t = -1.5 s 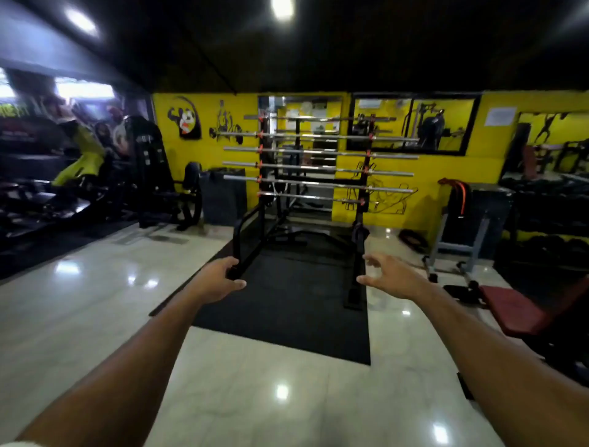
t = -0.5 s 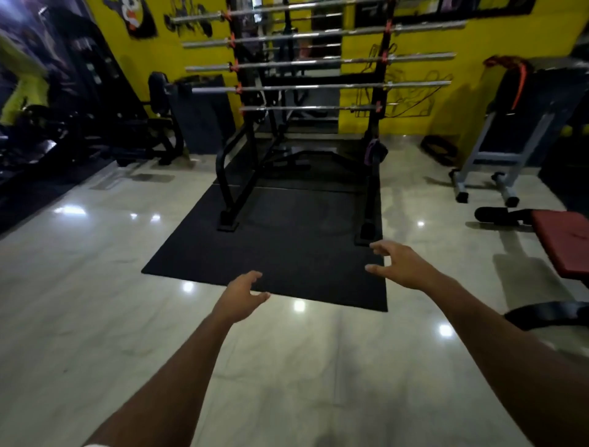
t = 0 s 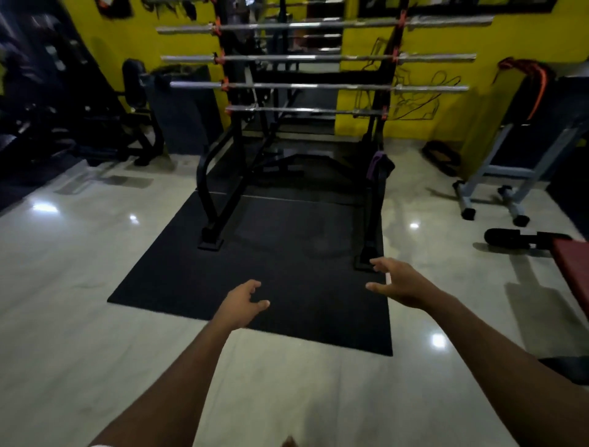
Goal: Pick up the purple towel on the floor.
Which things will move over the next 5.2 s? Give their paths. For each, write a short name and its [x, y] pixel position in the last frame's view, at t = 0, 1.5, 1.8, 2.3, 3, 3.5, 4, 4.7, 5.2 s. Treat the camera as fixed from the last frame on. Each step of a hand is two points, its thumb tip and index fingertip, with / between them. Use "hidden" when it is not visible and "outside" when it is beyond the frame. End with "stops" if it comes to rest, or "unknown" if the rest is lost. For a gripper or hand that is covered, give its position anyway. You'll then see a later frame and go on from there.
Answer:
purple towel: [379, 166] [379, 166] [379, 166] [379, 166] [384, 164] [384, 125] [378, 101] [360, 151] [347, 201]
left hand: [271, 297]/[262, 280] [331, 132]/[330, 130] [349, 130]/[350, 129] [366, 130]/[369, 131] [371, 143]/[383, 141] [392, 114]/[391, 121] [384, 84]/[387, 83] [345, 149]/[346, 150] [339, 197]/[340, 198]
right hand: [369, 282]/[374, 258] [365, 141]/[371, 141] [373, 141]/[378, 144] [379, 139]/[383, 144] [379, 155]/[390, 156] [384, 115]/[385, 115] [381, 94]/[384, 92] [359, 155]/[360, 154] [348, 201]/[352, 202]

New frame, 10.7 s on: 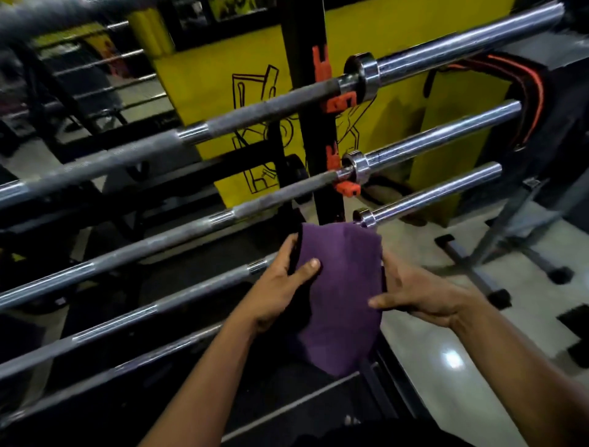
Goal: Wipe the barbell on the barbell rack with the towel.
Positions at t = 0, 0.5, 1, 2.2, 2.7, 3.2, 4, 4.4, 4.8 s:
purple towel: [339, 293] [373, 176] [402, 96] [361, 67] [372, 142] [400, 144] [364, 113] outside outside
left hand: [320, 265]/[316, 236] [343, 192]/[331, 121] [337, 35]/outside outside outside/[324, 44] [359, 162]/[341, 130] [293, 62]/[304, 59] outside outside
right hand: [367, 307]/[349, 246] [417, 183]/[419, 91] [473, 38]/outside outside outside/[392, 47] [426, 124]/[423, 61] [441, 50]/[382, 78] outside outside

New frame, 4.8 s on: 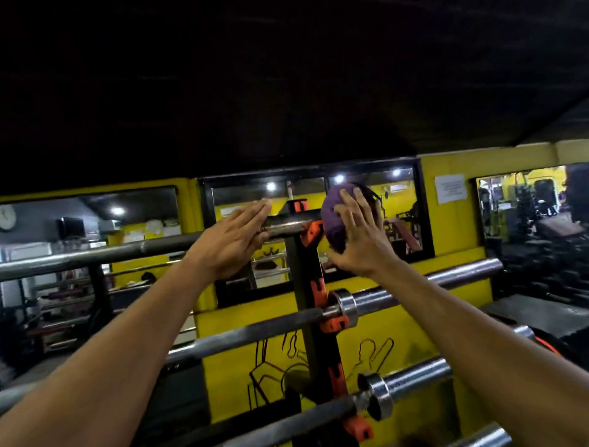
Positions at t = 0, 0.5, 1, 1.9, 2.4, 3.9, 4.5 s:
purple towel: [344, 212] [327, 200] [337, 202] [317, 187] [290, 216] [301, 281] [373, 297]
left hand: [267, 232]/[267, 201] [261, 230]/[261, 197] [257, 234]/[261, 200] [225, 241]/[234, 210] [197, 249]/[219, 214] [270, 244]/[285, 238] [271, 222]/[281, 194]
right hand: [329, 253]/[336, 211] [313, 198]/[322, 207] [328, 201]/[329, 199] [305, 193]/[311, 176] [288, 221]/[293, 196] [306, 248]/[315, 260] [392, 250]/[370, 261]

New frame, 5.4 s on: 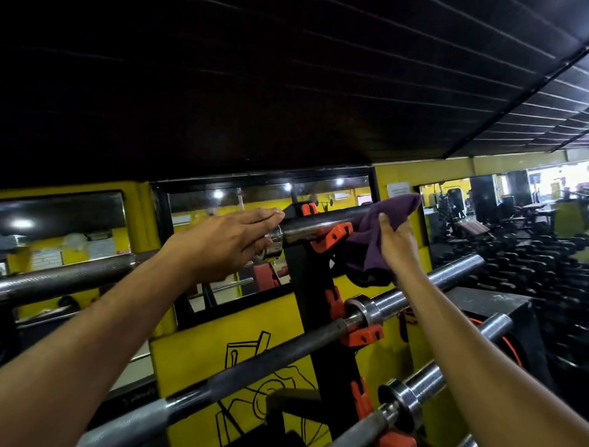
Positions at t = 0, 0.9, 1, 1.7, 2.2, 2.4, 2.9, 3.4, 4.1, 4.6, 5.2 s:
purple towel: [375, 240] [375, 267] [368, 285] [296, 266] [280, 292] [261, 186] [238, 225] [258, 238] [248, 270] [255, 275] [243, 244]
left hand: [270, 238]/[287, 210] [264, 235]/[281, 204] [250, 236]/[267, 206] [182, 267]/[202, 224] [177, 263]/[202, 225] [171, 264]/[199, 225] [164, 267]/[192, 229] [165, 272]/[193, 236] [167, 264]/[193, 230] [167, 264]/[194, 228] [134, 266]/[160, 230]
right hand: [382, 215]/[381, 216] [380, 239]/[382, 236] [376, 250]/[382, 245] [299, 245]/[303, 242] [281, 255]/[282, 258] [239, 224]/[249, 196] [228, 220]/[243, 221] [255, 248]/[253, 223] [293, 245]/[267, 242] [300, 246]/[271, 248] [205, 227]/[218, 228]

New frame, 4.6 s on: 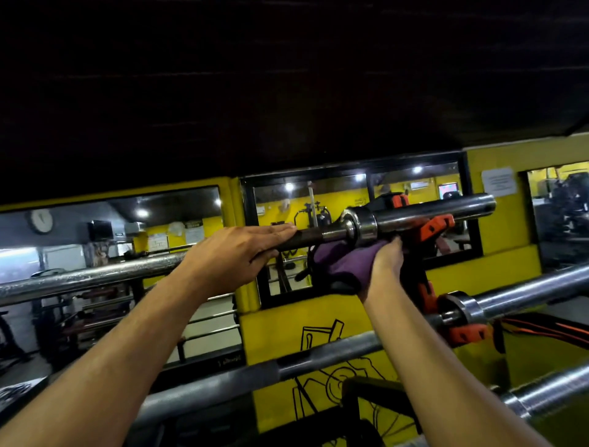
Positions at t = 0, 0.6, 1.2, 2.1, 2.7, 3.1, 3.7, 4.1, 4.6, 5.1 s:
purple towel: [347, 264] [341, 234] [335, 251] [343, 265] [303, 248] [256, 252] [265, 247] [195, 266] [252, 254] [254, 293]
left hand: [277, 249]/[298, 218] [254, 249]/[272, 220] [234, 252]/[250, 224] [243, 252]/[252, 220] [104, 285]/[132, 245] [73, 287]/[98, 253] [77, 279]/[103, 247] [82, 281]/[105, 248] stops
right hand: [393, 238]/[363, 239] [310, 217]/[317, 218] [315, 268]/[328, 249] [370, 206]/[369, 189] [268, 232]/[279, 213] [215, 229]/[230, 225] [245, 225]/[262, 237] [168, 253]/[201, 241] [225, 229]/[239, 232] [264, 272]/[272, 272]

